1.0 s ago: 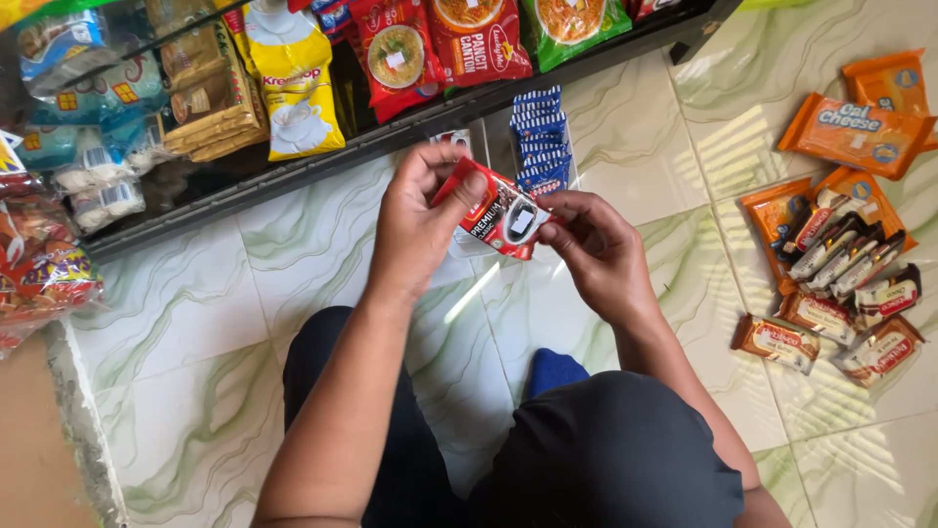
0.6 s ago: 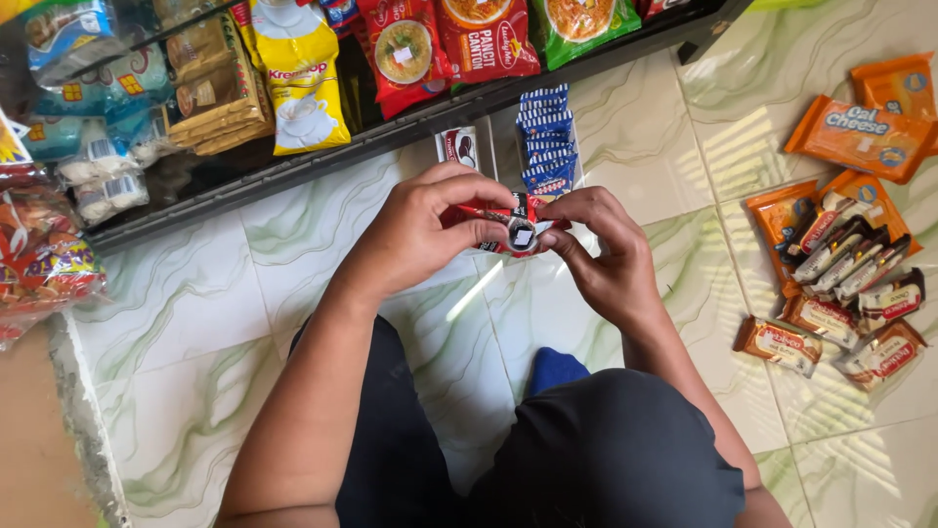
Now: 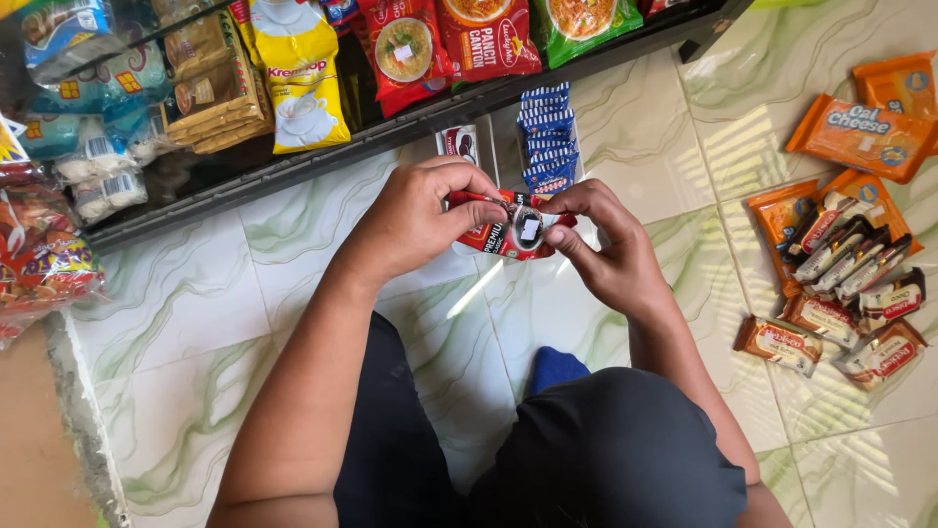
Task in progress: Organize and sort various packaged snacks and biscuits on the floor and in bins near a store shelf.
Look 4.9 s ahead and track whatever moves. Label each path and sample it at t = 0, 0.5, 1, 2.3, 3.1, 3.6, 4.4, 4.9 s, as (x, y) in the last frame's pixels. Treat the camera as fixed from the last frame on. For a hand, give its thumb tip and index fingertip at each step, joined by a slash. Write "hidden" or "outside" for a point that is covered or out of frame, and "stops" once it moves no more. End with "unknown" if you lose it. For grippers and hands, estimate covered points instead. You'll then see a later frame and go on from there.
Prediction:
red Great Taste coffee sachet: (507, 226) (502, 232) (518, 208) (522, 218) (531, 231) (539, 231) (537, 187) (614, 103)
left hand: (498, 213)/(494, 205) (491, 226)/(482, 219) (499, 200)/(496, 166) (472, 203)/(459, 202) (487, 226)/(485, 221) (523, 241)/(509, 198) (525, 193)/(514, 166) (617, 127)/(573, 77)
right hand: (546, 233)/(548, 213) (543, 235)/(547, 227) (570, 212)/(571, 196) (574, 235)/(575, 223) (583, 246)/(608, 248) (604, 225)/(614, 217) (595, 209)/(596, 194) (656, 145)/(657, 145)

